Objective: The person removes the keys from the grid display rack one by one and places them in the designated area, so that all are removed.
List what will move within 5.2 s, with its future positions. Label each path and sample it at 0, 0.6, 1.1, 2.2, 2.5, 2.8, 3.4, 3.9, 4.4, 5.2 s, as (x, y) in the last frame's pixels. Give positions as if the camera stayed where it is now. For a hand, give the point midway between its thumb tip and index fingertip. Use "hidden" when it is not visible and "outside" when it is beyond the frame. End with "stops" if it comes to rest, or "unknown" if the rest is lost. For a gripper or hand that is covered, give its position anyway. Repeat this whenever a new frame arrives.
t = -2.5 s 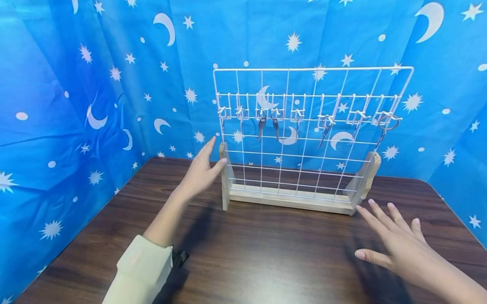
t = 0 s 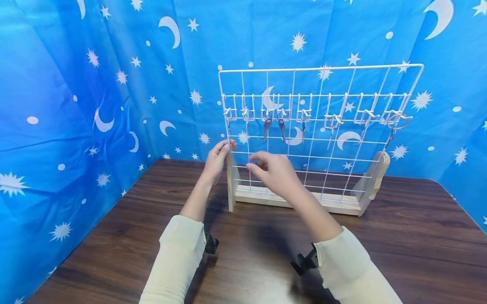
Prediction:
silver key with ring: (229, 126) (229, 126) (225, 130) (229, 133) (236, 144) (241, 161) (246, 197) (252, 212) (254, 219) (255, 222)
right hand: (251, 163) (230, 125) (229, 121) (236, 129) (242, 140) (247, 155) (252, 195) (258, 210) (259, 217) (261, 219)

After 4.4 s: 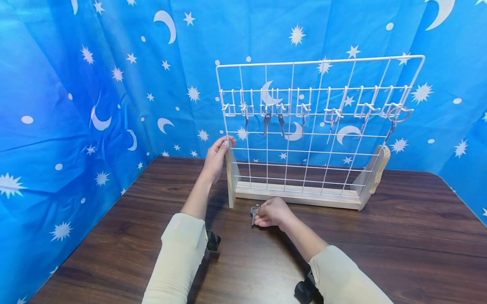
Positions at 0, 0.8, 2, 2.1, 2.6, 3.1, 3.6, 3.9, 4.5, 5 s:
right hand: (259, 212) (262, 215) (260, 177) (258, 168) (250, 135) (247, 123) stops

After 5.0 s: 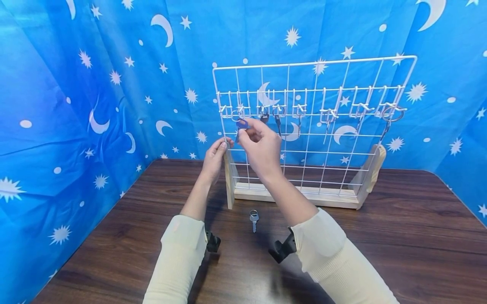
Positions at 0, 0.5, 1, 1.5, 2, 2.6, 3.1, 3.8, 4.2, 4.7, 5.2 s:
silver key with ring: (241, 127) (245, 138) (249, 156) (260, 166) (267, 175) (270, 190) (265, 205) (264, 217) stops
right hand: (244, 125) (247, 136) (251, 154) (263, 164) (269, 174) (272, 189) (268, 205) (268, 216) (270, 216) (270, 216) (270, 208)

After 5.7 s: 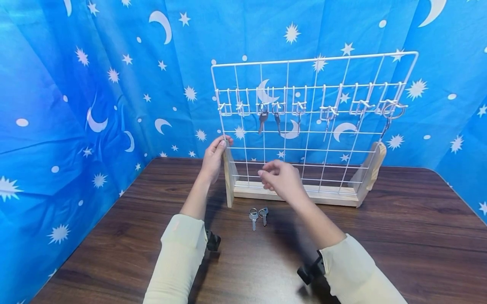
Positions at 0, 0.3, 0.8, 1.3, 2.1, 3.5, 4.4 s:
silver key with ring: (263, 121) (263, 121) (263, 121) (261, 120) (259, 122) (263, 125) (272, 149)
right hand: (264, 171) (262, 147) (265, 123) (262, 119) (262, 117) (268, 122) (277, 147)

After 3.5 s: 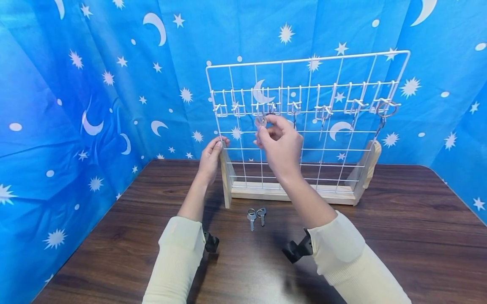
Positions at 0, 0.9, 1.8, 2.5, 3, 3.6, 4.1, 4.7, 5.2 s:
silver key with ring: (259, 125) (268, 149) (273, 173) (274, 187) (274, 199) (272, 211) (272, 216) stops
right hand: (263, 123) (273, 147) (278, 171) (279, 187) (280, 196) (277, 210) (278, 215) stops

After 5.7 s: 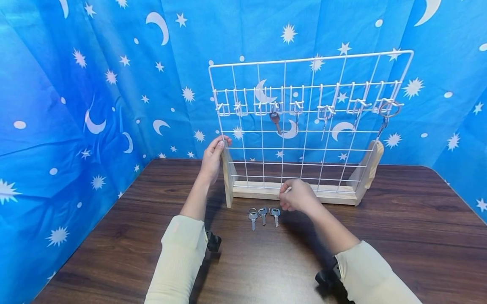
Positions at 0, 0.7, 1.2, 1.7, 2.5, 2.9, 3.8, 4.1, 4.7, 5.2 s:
silver key with ring: (275, 120) (275, 120) (275, 123) (272, 121) (272, 122) (276, 126) (289, 157) (288, 167) (286, 185) (287, 191)
right hand: (283, 195) (281, 141) (275, 123) (275, 118) (275, 120) (279, 126) (293, 156) (291, 167) (290, 185) (292, 191)

